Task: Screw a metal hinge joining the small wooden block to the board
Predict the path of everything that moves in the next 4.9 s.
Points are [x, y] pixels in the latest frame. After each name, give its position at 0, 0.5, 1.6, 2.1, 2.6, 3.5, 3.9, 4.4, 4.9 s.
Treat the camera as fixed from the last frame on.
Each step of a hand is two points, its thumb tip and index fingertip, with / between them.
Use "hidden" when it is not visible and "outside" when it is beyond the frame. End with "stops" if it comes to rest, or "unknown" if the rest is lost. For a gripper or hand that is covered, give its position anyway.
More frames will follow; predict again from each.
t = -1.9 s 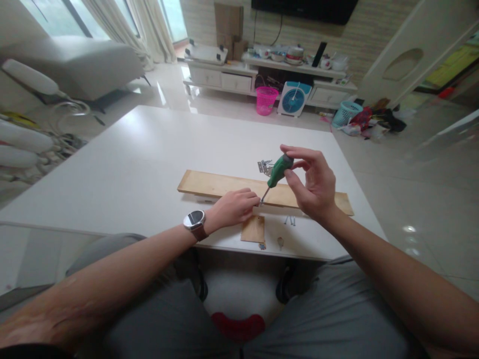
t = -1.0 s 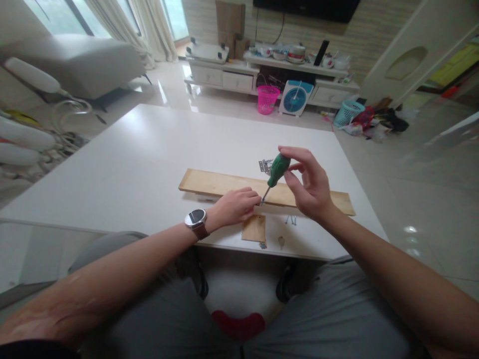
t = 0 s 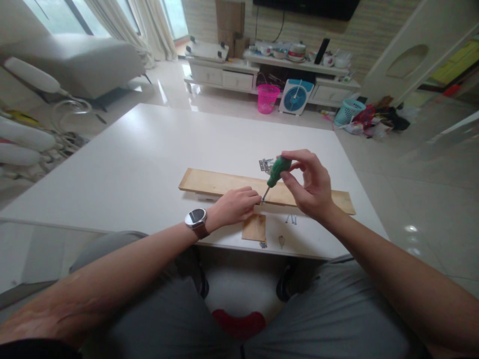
green-handled screwdriver: [276, 173] [280, 174] [278, 172] [277, 174] [276, 173] [279, 173] [279, 172] [316, 165] [316, 181]
left hand: [251, 206]/[255, 208] [251, 206]/[255, 208] [251, 206]/[255, 208] [250, 206]/[255, 208] [251, 206]/[255, 208] [251, 206]/[255, 208] [252, 206]/[255, 208] [244, 205]/[255, 202] [245, 199]/[245, 202]
right hand: [280, 175]/[281, 156] [277, 177]/[284, 158] [283, 174]/[282, 155] [282, 176]/[283, 160] [281, 174]/[282, 155] [279, 176]/[283, 155] [280, 179]/[289, 152] [308, 167]/[332, 134] [311, 184]/[326, 157]

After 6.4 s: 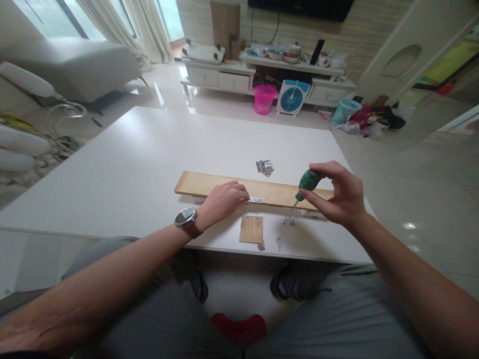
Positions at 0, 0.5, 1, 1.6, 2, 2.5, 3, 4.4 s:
green-handled screwdriver: [305, 186] [304, 187] [303, 188] [293, 198] [288, 201] [290, 200] [303, 190] [304, 188]
small metal screw: [285, 220] [285, 220] [285, 220] [285, 220] [285, 220] [286, 222] [277, 220] [261, 216]
left hand: [249, 200]/[247, 204] [248, 200]/[245, 205] [248, 200]/[246, 205] [249, 201]/[247, 205] [249, 201]/[248, 204] [249, 201]/[248, 204] [256, 208]/[255, 210] [262, 219]/[256, 223]
right hand: [300, 191]/[306, 168] [299, 191]/[305, 169] [298, 192]/[303, 170] [289, 201]/[289, 184] [286, 206]/[282, 191] [287, 205]/[284, 187] [300, 194]/[311, 168] [302, 191]/[324, 164]

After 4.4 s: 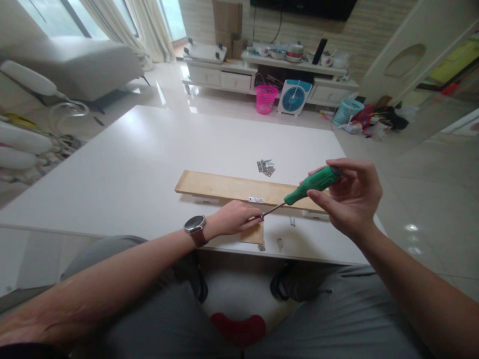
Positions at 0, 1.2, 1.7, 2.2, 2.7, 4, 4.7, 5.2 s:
green-handled screwdriver: [305, 188] [303, 188] [298, 183] [302, 169] [277, 158] [263, 162] stops
small metal screw: [261, 216] [259, 216] [259, 216] [259, 204] [248, 199] [245, 202] [248, 205] [250, 205]
left hand: [262, 219]/[256, 224] [260, 218]/[254, 222] [259, 217]/[253, 221] [253, 210]/[253, 208] [243, 193]/[245, 194] [243, 192]/[245, 191] [262, 187]/[257, 188] [260, 185]/[260, 188]
right hand: [303, 192]/[326, 164] [296, 194]/[315, 161] [299, 190]/[311, 155] [301, 179]/[329, 147] [275, 165]/[291, 133] [259, 169]/[264, 139] [264, 162]/[264, 139] [270, 161]/[263, 140]

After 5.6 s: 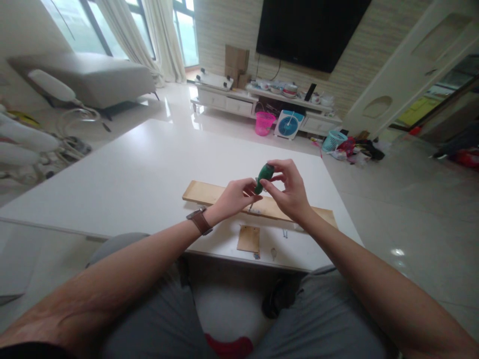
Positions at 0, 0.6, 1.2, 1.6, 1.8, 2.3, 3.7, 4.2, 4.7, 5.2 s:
left hand: [261, 197]/[258, 194] [264, 194]/[259, 191] [261, 193]/[259, 190] [258, 193]/[260, 185] [261, 193]/[259, 188] [261, 194]/[260, 186] [261, 194]/[261, 186] [262, 195]/[259, 187] [261, 196]/[261, 189] [259, 200]/[260, 191]

